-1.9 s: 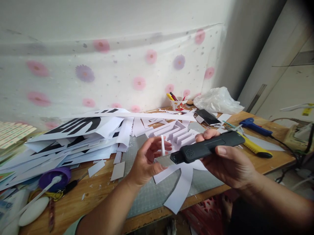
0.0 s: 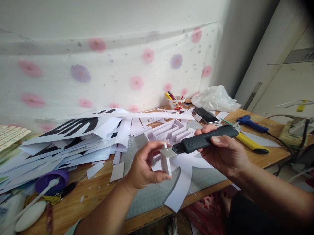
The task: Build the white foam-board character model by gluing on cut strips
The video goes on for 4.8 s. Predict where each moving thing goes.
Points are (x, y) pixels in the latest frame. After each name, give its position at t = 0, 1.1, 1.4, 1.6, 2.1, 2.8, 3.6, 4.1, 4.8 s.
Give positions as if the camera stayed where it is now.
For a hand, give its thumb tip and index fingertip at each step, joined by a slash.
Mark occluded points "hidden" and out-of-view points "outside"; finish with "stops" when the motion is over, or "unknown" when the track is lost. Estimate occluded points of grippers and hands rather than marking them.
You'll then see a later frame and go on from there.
small white foam-board rectangle: (166, 161) (168, 159) (170, 159) (170, 159) (169, 157) (171, 160) (170, 158) (170, 159) (166, 154)
left hand: (172, 179)/(165, 145) (173, 169)/(170, 144) (172, 168)/(172, 146) (172, 167)/(174, 148) (171, 165)/(174, 148) (172, 167)/(175, 149) (172, 166)/(173, 147) (172, 167)/(173, 147) (169, 163)/(166, 142)
right hand: (212, 139)/(209, 132) (214, 119)/(210, 130) (204, 120)/(205, 131) (203, 121)/(204, 132) (200, 125)/(202, 135) (204, 121)/(206, 131) (199, 129)/(203, 137) (205, 123)/(207, 132) (201, 128)/(205, 137)

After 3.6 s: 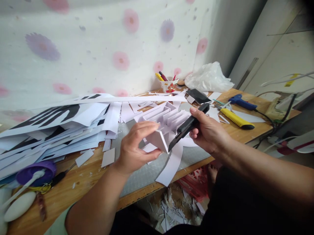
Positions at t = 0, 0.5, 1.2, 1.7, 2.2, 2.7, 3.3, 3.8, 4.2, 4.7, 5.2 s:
black utility knife: (190, 124) (191, 118) (189, 124) (187, 123) (191, 124) (187, 124) (187, 132) (188, 119) (185, 123) (189, 122) (187, 123)
small white foam-board rectangle: (158, 140) (158, 141) (153, 136) (155, 139) (151, 134) (154, 136) (149, 134) (155, 138) stops
left hand: (160, 148)/(160, 129) (161, 149)/(160, 128) (158, 145)/(152, 124) (159, 148)/(157, 128) (155, 143)/(150, 122) (158, 146)/(155, 125) (153, 143)/(146, 120) (160, 146)/(157, 127) stops
right hand: (189, 108)/(193, 117) (195, 100)/(197, 111) (191, 107)/(195, 116) (189, 106)/(193, 115) (192, 108)/(195, 118) (189, 108)/(193, 117) (185, 116)/(190, 125) (194, 101)/(196, 114) (188, 106)/(190, 117) (192, 104)/(196, 115) (188, 109)/(192, 117)

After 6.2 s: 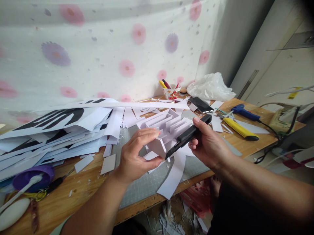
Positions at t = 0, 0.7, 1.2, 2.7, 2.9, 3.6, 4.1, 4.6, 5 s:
black utility knife: (189, 134) (189, 140) (193, 131) (192, 135) (193, 133) (191, 134) (191, 137) (191, 134) (193, 133)
small white foam-board rectangle: (156, 147) (149, 140) (160, 149) (157, 147) (159, 149) (158, 149) (154, 144) (157, 147) (158, 147)
left hand: (160, 156)/(160, 136) (155, 151)/(145, 127) (163, 158)/(164, 137) (164, 157)/(161, 136) (164, 157)/(164, 138) (162, 157)/(163, 139) (156, 153)/(154, 132) (160, 154)/(159, 135) (161, 154)/(163, 137)
right hand: (193, 118)/(194, 127) (189, 124)/(191, 132) (197, 114)/(199, 124) (193, 119)/(197, 128) (196, 117)/(200, 128) (194, 119)/(194, 127) (192, 122)/(195, 131) (194, 119)/(195, 127) (198, 116)/(200, 128)

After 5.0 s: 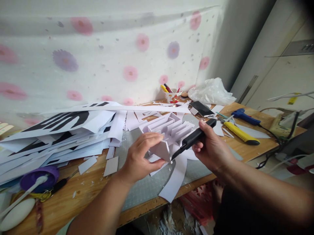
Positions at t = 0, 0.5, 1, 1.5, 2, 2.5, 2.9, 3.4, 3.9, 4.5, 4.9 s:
right hand: (199, 121)/(200, 132) (195, 119)/(197, 129) (192, 124)/(194, 133) (194, 121)/(196, 130) (198, 120)/(200, 131) (194, 123)/(195, 132) (198, 120)/(200, 131) (195, 122)/(196, 131) (194, 122)/(195, 131) (194, 122)/(196, 131) (197, 122)/(200, 132)

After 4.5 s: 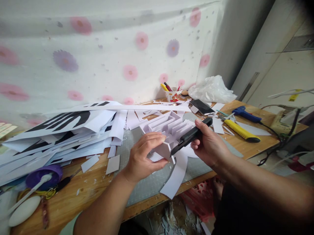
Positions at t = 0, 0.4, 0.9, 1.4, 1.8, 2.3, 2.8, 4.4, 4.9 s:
black utility knife: (192, 134) (194, 134) (191, 135) (192, 139) (194, 135) (248, 109) (211, 131) (213, 134) (213, 134)
small white foam-board rectangle: (163, 151) (160, 146) (161, 148) (158, 145) (160, 146) (157, 140) (153, 137) (145, 136) (148, 135)
left hand: (167, 158)/(168, 141) (163, 155)/(161, 136) (165, 156)/(163, 137) (161, 152)/(156, 134) (163, 154)/(161, 136) (159, 147)/(155, 129) (159, 144)/(151, 125) (143, 129)/(143, 133) (146, 131)/(145, 131)
right hand: (195, 120)/(197, 128) (198, 119)/(200, 130) (193, 120)/(195, 129) (193, 123)/(195, 131) (196, 120)/(197, 128) (225, 117)/(229, 113) (212, 138)/(203, 138) unknown

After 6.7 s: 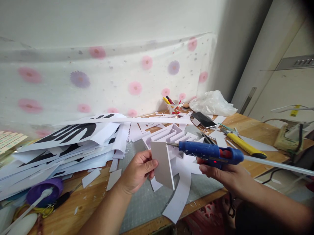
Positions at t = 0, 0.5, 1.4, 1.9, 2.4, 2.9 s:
small white foam-board rectangle: (162, 164) (162, 164) (159, 160) (159, 160) (156, 158) (156, 156)
blue hot glue gun: (210, 153) (210, 155) (209, 160) (210, 164) (210, 166) (211, 168)
left hand: (158, 161)/(161, 162) (158, 160)/(159, 163) (156, 159)/(157, 160) (155, 157)/(154, 160) (153, 156)/(154, 158) (153, 155)/(153, 156)
right hand: (199, 166)/(196, 166) (199, 169)/(198, 171) (200, 175)/(197, 173) (200, 178)/(198, 175) (201, 179)/(196, 169) (203, 181)/(199, 177)

